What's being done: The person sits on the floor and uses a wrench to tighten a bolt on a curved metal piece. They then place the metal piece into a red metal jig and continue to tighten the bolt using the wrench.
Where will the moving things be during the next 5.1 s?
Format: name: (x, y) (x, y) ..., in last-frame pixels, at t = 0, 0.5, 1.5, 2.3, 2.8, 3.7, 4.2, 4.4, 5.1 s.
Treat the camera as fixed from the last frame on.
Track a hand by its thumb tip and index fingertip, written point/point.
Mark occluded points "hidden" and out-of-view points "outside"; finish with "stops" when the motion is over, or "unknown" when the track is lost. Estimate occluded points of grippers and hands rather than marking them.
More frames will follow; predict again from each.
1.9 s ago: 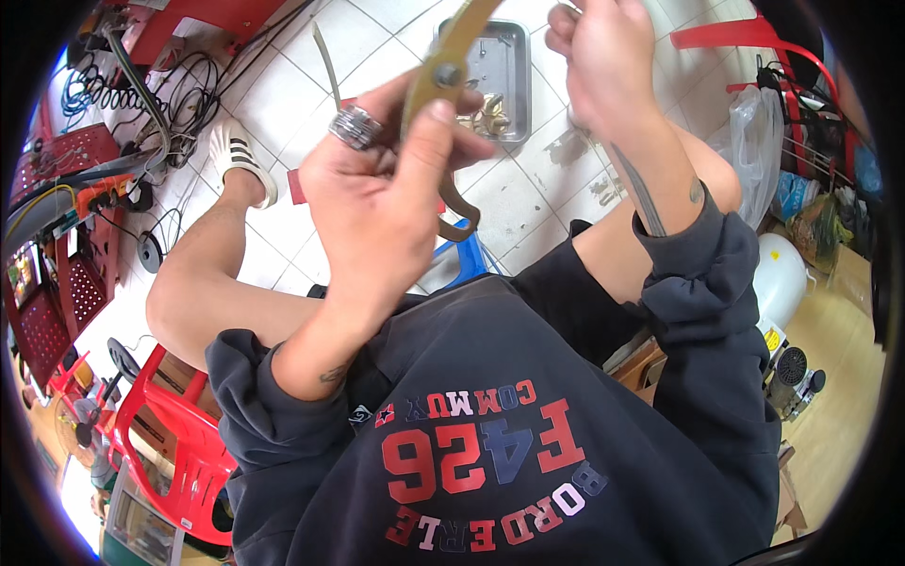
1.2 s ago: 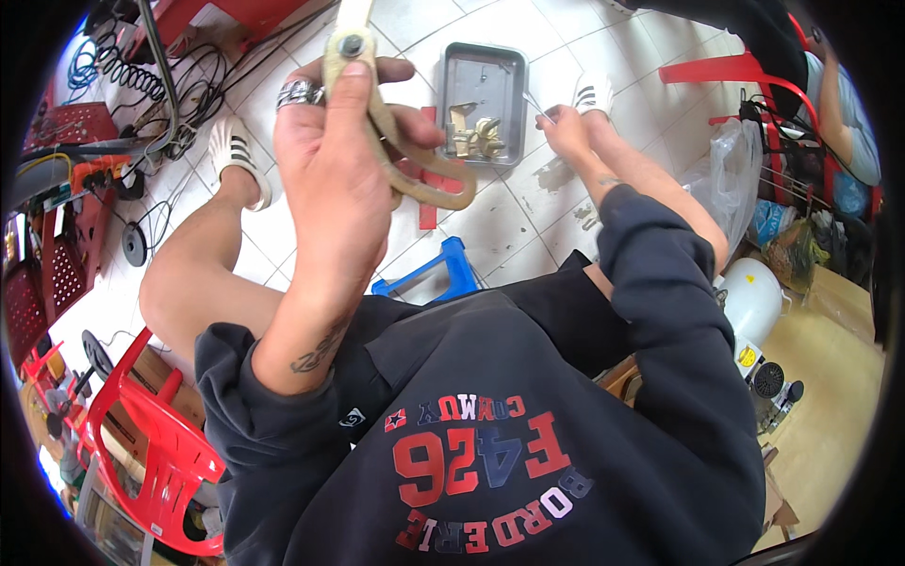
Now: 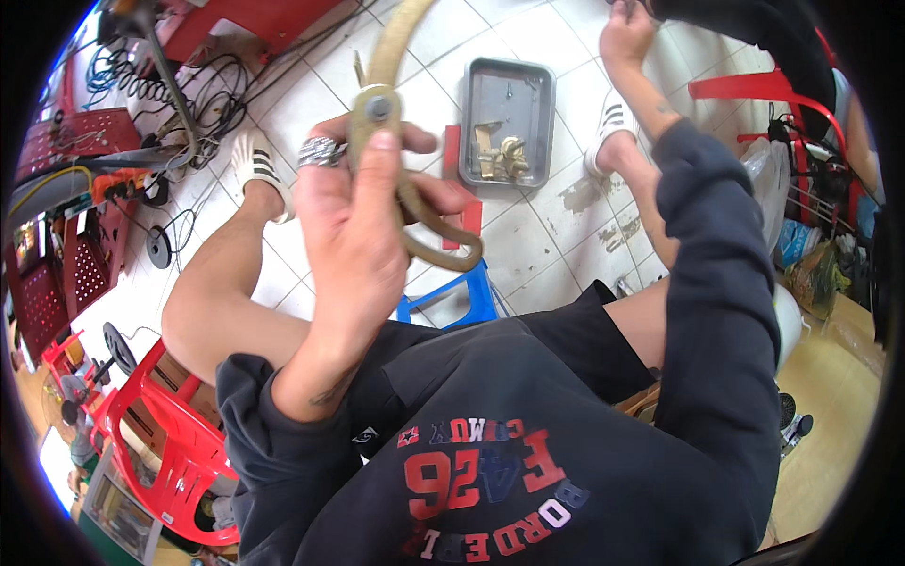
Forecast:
curved brass-coloured metal piece with bolt: (378, 113) (446, 118) (422, 130) (445, 125) (450, 124) (429, 121) (411, 108) (410, 117) (416, 125)
silver wrench: (628, 8) (481, 130) (490, 173) (523, 121) (568, 111) (543, 103) (490, 128) (492, 144) (494, 143)
left hand: (383, 130)/(397, 127) (460, 176)/(452, 164) (435, 166)/(415, 132) (447, 176)/(423, 129) (451, 166)/(429, 123) (441, 166)/(431, 138) (414, 154)/(428, 137) (413, 162)/(427, 138) (432, 158)/(436, 148)
right hand: (625, 2)/(611, 4) (443, 143)/(479, 170) (461, 138)/(443, 101) (456, 138)/(462, 133) (463, 134)/(466, 129) (485, 128)/(478, 99) (501, 135)/(486, 122) (505, 151)/(498, 134) (502, 157)/(502, 135)

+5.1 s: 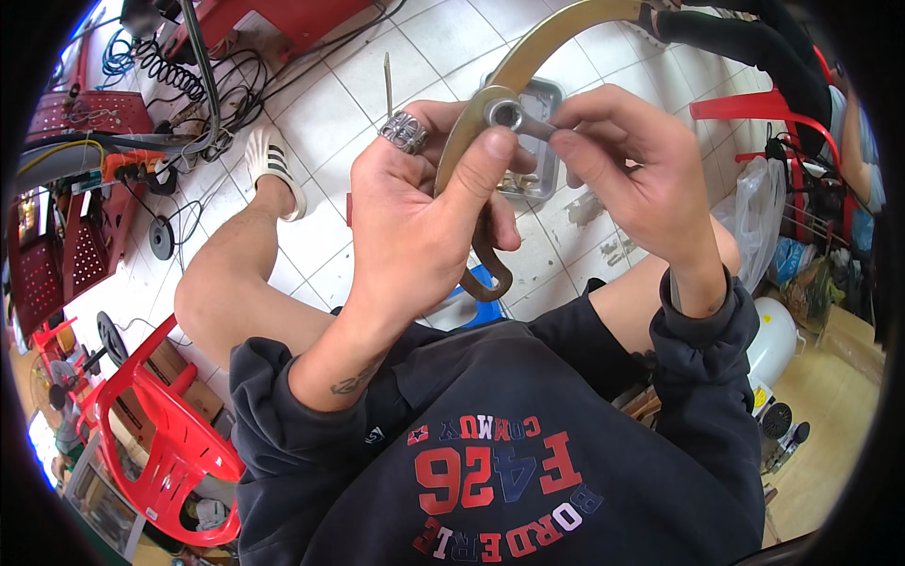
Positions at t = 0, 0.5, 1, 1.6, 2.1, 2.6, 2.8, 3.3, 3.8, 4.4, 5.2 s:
curved brass-coloured metal piece with bolt: (489, 105) (501, 116) (502, 131) (465, 158) (474, 193) (546, 284) (555, 296) (541, 272) (511, 168) (491, 138) (518, 145)
silver wrench: (549, 132) (562, 133) (599, 122) (566, 143) (570, 175) (603, 247) (605, 252) (586, 224) (583, 137) (565, 119) (661, 167)
left hand: (508, 131)/(499, 129) (514, 135)/(502, 151) (526, 157)/(508, 163) (497, 192)/(474, 188) (502, 228)/(483, 221) (554, 313)/(542, 298) (566, 325)/(553, 314) (552, 298)/(536, 290) (531, 196)/(515, 185) (519, 172)/(505, 160) (530, 182)/(520, 167)
right hand: (556, 143)/(555, 126) (564, 144)/(587, 144) (589, 122)/(645, 89) (594, 137)/(613, 112) (588, 181)/(590, 147) (607, 230)/(610, 200) (616, 245)/(600, 200) (595, 207)/(589, 166) (604, 118)/(634, 98) (555, 124)/(592, 103) (566, 172)/(587, 154)

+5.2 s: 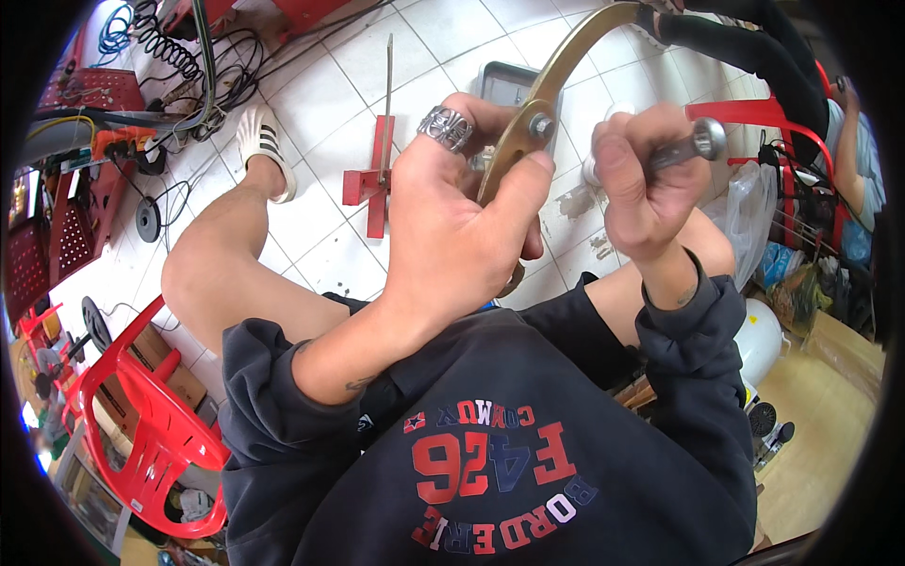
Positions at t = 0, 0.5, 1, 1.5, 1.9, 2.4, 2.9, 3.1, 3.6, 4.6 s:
curved brass-coloured metal piece with bolt: (533, 122) (539, 141) (542, 139) (564, 147) (533, 158) (542, 164) (556, 162) (549, 162) (511, 148) (502, 139)
silver wrench: (670, 153) (652, 227) (596, 215) (645, 224) (650, 250) (670, 246) (649, 229) (651, 235) (646, 264) (627, 270)
left hand: (544, 158)/(533, 143) (533, 193)/(533, 147) (537, 186)/(523, 123) (548, 193)/(549, 137) (513, 213)/(457, 127) (523, 221)/(489, 109) (546, 205)/(530, 115) (516, 210)/(502, 113) (523, 205)/(470, 99) (526, 239)/(433, 89)
right hand: (577, 152)/(598, 136) (553, 158)/(564, 125) (533, 152)/(543, 134) (543, 178)/(570, 136) (537, 179)/(552, 129) (552, 185)/(557, 149) (558, 188)/(551, 156) (550, 191)/(547, 154) (532, 209)/(549, 169) (533, 211)/(553, 176)

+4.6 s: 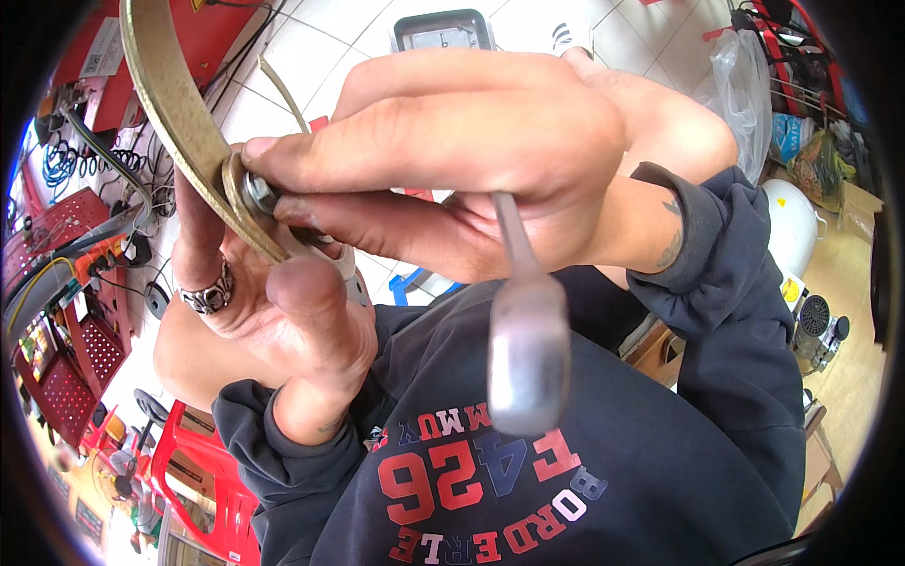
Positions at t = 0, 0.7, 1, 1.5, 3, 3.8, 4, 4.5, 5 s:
curved brass-coloured metal piece with bolt: (229, 184) (243, 217) (253, 215) (245, 174) (248, 162) (268, 145) (269, 155) (282, 146) (309, 168)
silver wrench: (518, 255) (521, 254) (462, 240) (385, 218) (421, 259) (364, 206) (381, 217) (363, 192) (383, 110)
left hand: (287, 302)/(161, 178) (259, 264)/(182, 162) (271, 265)/(188, 183) (212, 237)/(223, 158) (216, 216)/(224, 143) (214, 196)/(232, 131) (210, 203)/(239, 125) (224, 196)/(240, 138) (235, 143)/(281, 111)
right hand: (332, 231)/(298, 191) (323, 234)/(281, 182) (318, 220)/(281, 151) (302, 209)/(252, 169) (326, 233)/(273, 176) (324, 184)/(303, 140) (328, 200)/(302, 149) (336, 203)/(319, 141) (350, 136)/(358, 102)

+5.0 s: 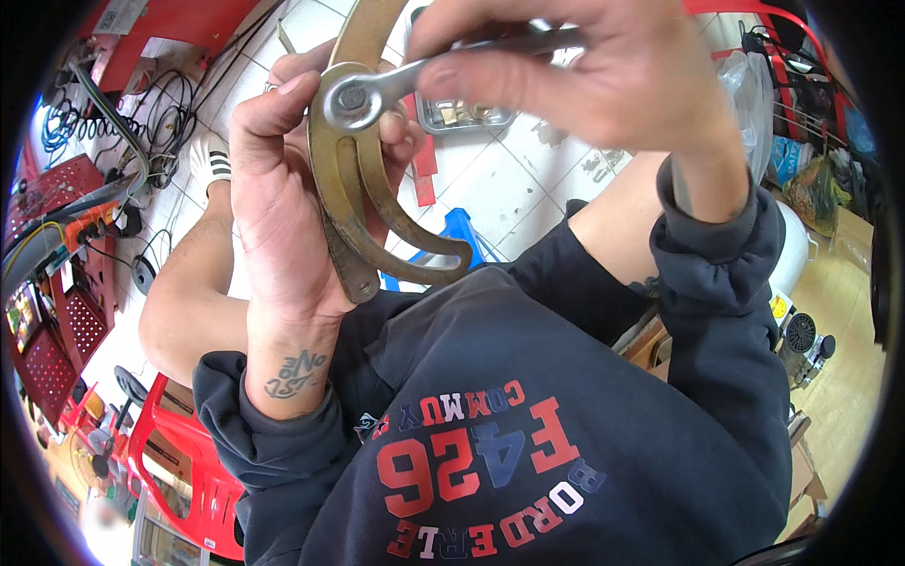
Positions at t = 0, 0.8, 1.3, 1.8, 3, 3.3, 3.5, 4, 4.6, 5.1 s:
curved brass-coloured metal piece with bolt: (344, 120) (408, 155) (313, 114) (281, 119) (329, 117) (368, 147) (375, 168) (422, 182) (305, 117) (294, 119)
silver wrench: (445, 64) (478, 91) (375, 68) (330, 96) (484, 32) (490, 64) (482, 83) (483, 106) (408, 62) (412, 59)
left hand: (268, 86)/(326, 57) (378, 94)/(433, 101) (274, 75)/(338, 62) (226, 102)/(274, 70) (276, 74)/(331, 63) (346, 99)/(388, 99) (365, 104)/(410, 107) (400, 128)/(437, 137) (255, 83)/(323, 83) (246, 80)/(294, 66)
right hand: (409, 83)/(420, 53) (488, 88)/(496, 43) (440, 71)/(444, 60) (427, 106)/(367, 92) (544, 10)/outside (532, 48)/(508, 28) (526, 61)/(504, 43) (493, 64)/(519, 19) (444, 48)/(518, 55) (452, 61)/(485, 70)

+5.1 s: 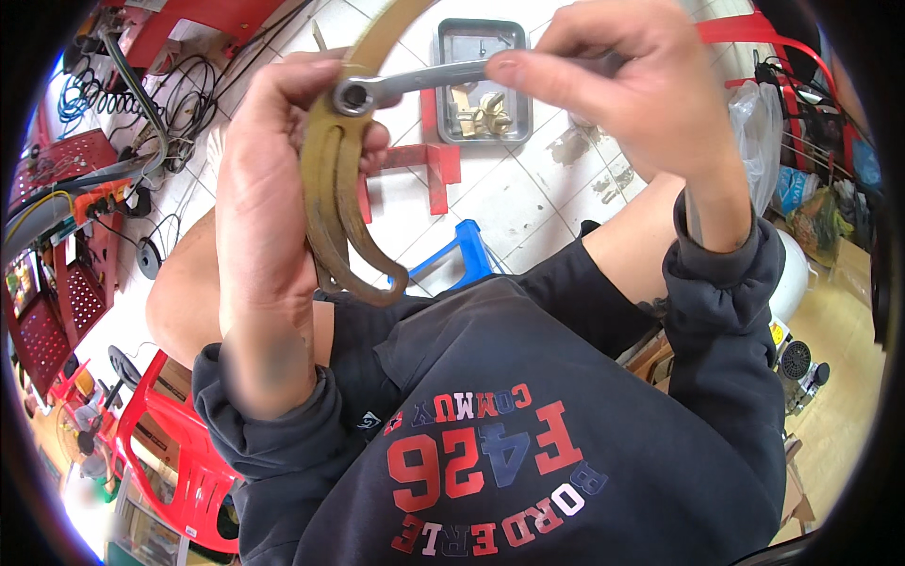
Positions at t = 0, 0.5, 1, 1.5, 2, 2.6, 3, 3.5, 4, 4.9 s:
curved brass-coloured metal piece with bolt: (344, 113) (433, 176) (403, 163) (386, 141) (454, 114) (481, 94) (475, 103) (403, 107) (409, 97) (417, 100)
silver wrench: (467, 72) (520, 114) (499, 105) (488, 89) outside outside (563, 6) (517, 73) (531, 77) (521, 73)
left hand: (302, 68)/(348, 62) (430, 117)/(461, 133) (392, 102)/(415, 115) (377, 87)/(401, 105) (427, 91)/(466, 106) (468, 226)/(428, 183) (515, 219)/(440, 171) (424, 125)/(397, 130) (405, 130)/(389, 112) (453, 122)/(393, 120)
right hand: (505, 80)/(531, 91) (540, 85)/(585, 55) (526, 82)/(586, 81) (524, 78)/(561, 78) (538, 80)/(548, 40) (546, 71)/(599, 33) (534, 75)/(584, 39) (548, 75)/(585, 65) (562, 92)/(577, 55) (541, 73)/(582, 52)

